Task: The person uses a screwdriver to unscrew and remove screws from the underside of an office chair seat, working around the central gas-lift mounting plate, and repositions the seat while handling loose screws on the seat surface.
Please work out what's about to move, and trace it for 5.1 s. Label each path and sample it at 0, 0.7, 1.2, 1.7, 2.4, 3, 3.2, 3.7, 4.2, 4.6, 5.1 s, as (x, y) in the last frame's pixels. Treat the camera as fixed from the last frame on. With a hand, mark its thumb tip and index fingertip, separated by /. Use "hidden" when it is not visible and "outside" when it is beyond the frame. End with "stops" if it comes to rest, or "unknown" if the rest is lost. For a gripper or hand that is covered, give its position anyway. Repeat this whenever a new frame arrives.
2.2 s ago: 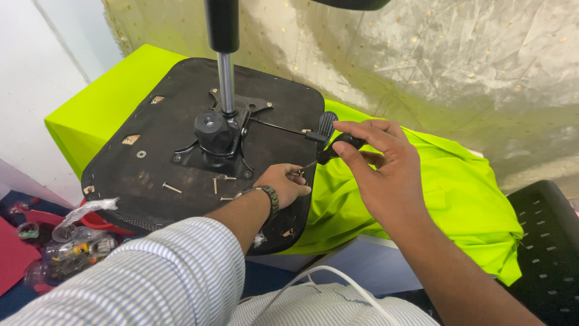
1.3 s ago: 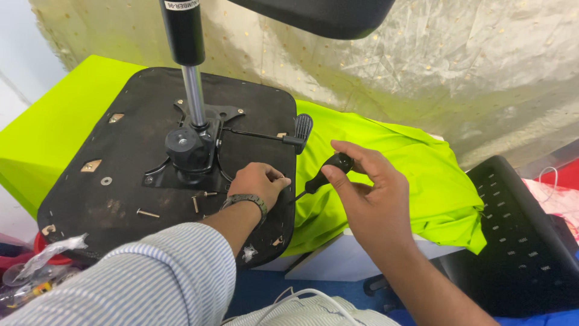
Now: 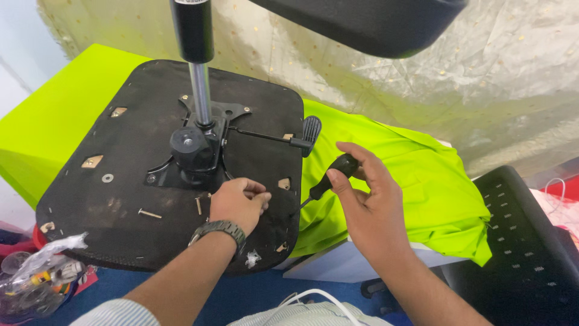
black-handled screwdriver: (326, 184) (336, 231) (320, 264) (317, 262) (320, 269) (320, 257) (310, 262) (313, 236) (298, 265) (305, 250) (314, 235)
black office chair: (190, 159) (190, 159) (193, 168) (191, 165) (194, 167) (201, 167) (194, 166) (199, 165) (195, 166) (190, 169) (202, 165)
left hand: (267, 196)/(264, 195) (195, 212)/(194, 203) (145, 223)/(134, 217) (169, 221)/(99, 250) (163, 220)/(93, 239) (189, 219)/(143, 234) (172, 217)/(132, 229) (174, 210)/(92, 242) (155, 212)/(80, 215) (162, 222)/(104, 252) (171, 217)/(132, 233)
right hand: (332, 177)/(339, 149) (331, 192)/(322, 206) (289, 222)/(293, 230) (293, 215)/(296, 226) (290, 225)/(292, 234) (290, 216)/(296, 213) (276, 223)/(282, 219) (288, 194)/(288, 208) (268, 229)/(274, 224) (284, 202)/(277, 224) (293, 196)/(298, 197)

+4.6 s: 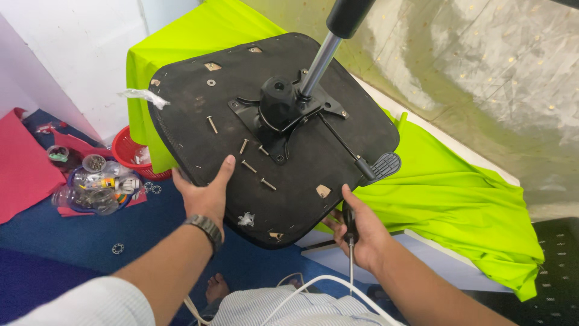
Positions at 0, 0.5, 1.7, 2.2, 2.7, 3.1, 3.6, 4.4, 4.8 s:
black-handled screwdriver: (350, 235) (360, 226) (371, 218) (375, 231) (392, 197) (413, 136) (404, 122) (397, 123) (397, 122)
black office chair: (276, 122) (286, 123) (292, 114) (280, 103) stops
left hand: (233, 162)/(173, 171) (244, 160)/(202, 163) (242, 148)/(173, 139) (309, 161)/(295, 125) (350, 163)/(331, 128) (362, 176)/(344, 165) (367, 174)/(346, 144) (334, 173)/(338, 114) (334, 174)/(343, 122)
right hand: (345, 185)/(329, 203) (354, 182)/(355, 186) (406, 174)/(376, 178) (393, 180)/(378, 182) (415, 157)/(407, 146) (428, 112)/(436, 99) (407, 105)/(419, 88) (388, 112)/(410, 94) (387, 111)/(409, 94)

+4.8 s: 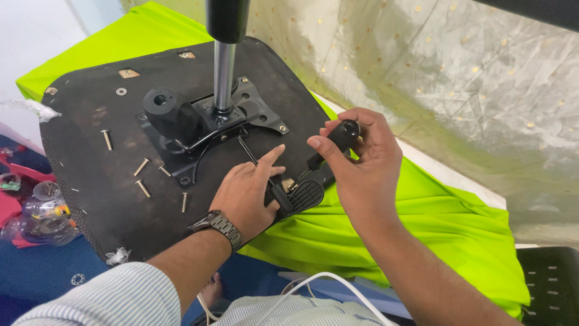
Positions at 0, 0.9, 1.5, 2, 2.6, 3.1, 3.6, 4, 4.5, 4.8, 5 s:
black-handled screwdriver: (326, 152) (320, 164) (327, 166) (332, 168) (339, 163) (342, 157) (337, 153) (338, 155) (334, 159) (348, 159) (371, 155)
left hand: (277, 205)/(280, 146) (278, 201)/(282, 160) (279, 197)/(280, 164) (275, 199)/(282, 164) (264, 198)/(278, 142) (267, 198)/(279, 147) (266, 198)/(277, 152) (264, 200)/(277, 155) (267, 197)/(279, 153) (269, 193)/(273, 142) (256, 183)/(255, 145)
right hand: (313, 140)/(336, 118) (315, 156)/(324, 124) (322, 159)/(332, 124) (330, 161)/(340, 125) (333, 163)/(342, 127) (334, 160)/(341, 122) (344, 151)/(344, 118) (347, 151)/(352, 117) (338, 154)/(351, 120) (368, 145)/(397, 116) (398, 131)/(408, 109)

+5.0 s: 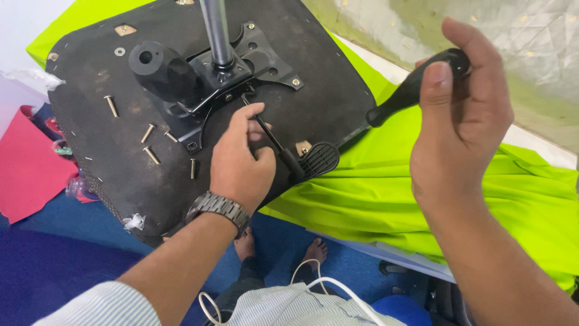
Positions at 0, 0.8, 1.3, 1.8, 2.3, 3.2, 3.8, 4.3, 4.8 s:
black-handled screwdriver: (394, 103) (380, 145) (349, 152) (302, 158) (315, 157) (378, 167) (363, 154) (370, 107) (345, 90)
left hand: (264, 146)/(260, 103) (229, 13)/(274, 37) (213, 67)/(222, 70) (149, 107)/(161, 108) (172, 107)/(180, 105) (284, 110)/(283, 107) (287, 125)/(284, 127) (289, 117)/(269, 121) (297, 121)/(303, 133)
right hand: (431, 67)/(447, 35) (412, 62)/(375, 58) (314, 91)/(321, 65) (253, 107)/(256, 82) (273, 105)/(275, 83) (359, 120)/(365, 102) (346, 113)/(350, 94) (369, 71)/(374, 34) (350, 59)/(358, 27)

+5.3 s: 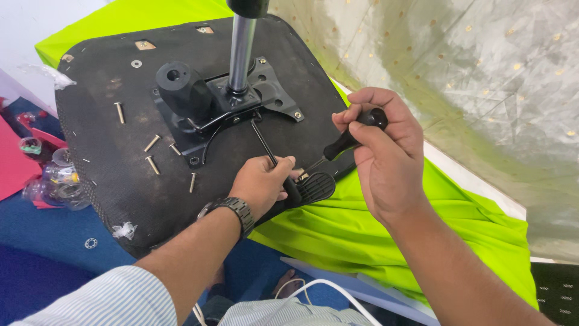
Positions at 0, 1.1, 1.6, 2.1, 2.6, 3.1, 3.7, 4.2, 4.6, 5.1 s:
black-handled screwdriver: (342, 145) (339, 152) (334, 151) (336, 157) (343, 153) (337, 150) (333, 147) (330, 148) (337, 137) (350, 147)
right hand: (354, 126)/(354, 99) (354, 141)/(347, 133) (353, 111)/(331, 119) (352, 129)/(330, 133) (361, 112)/(341, 115) (347, 111)/(329, 119) (333, 119)/(322, 127) (333, 120)/(324, 125) (352, 82)/(338, 100) (380, 94)/(361, 123)

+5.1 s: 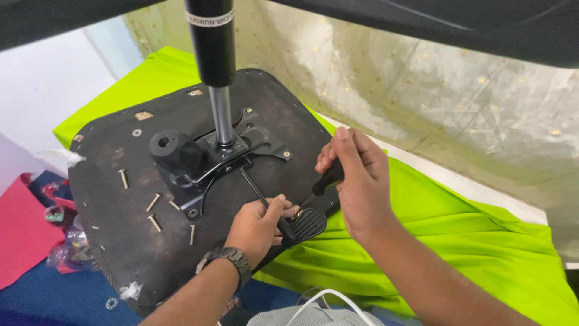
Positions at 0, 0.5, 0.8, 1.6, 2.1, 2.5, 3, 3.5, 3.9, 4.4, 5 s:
black-handled screwdriver: (326, 181) (329, 186) (324, 182) (320, 182) (321, 183) (313, 190) (317, 183) (311, 180) (303, 184) (313, 182) (305, 178)
right hand: (344, 130)/(333, 158) (348, 137)/(341, 161) (344, 130)/(338, 155) (350, 136)/(341, 160) (345, 143)/(334, 155) (329, 157)/(318, 162) (338, 128)/(333, 154) (328, 135)/(324, 154) (311, 142)/(312, 150) (328, 135)/(331, 127) (327, 140)/(312, 141)

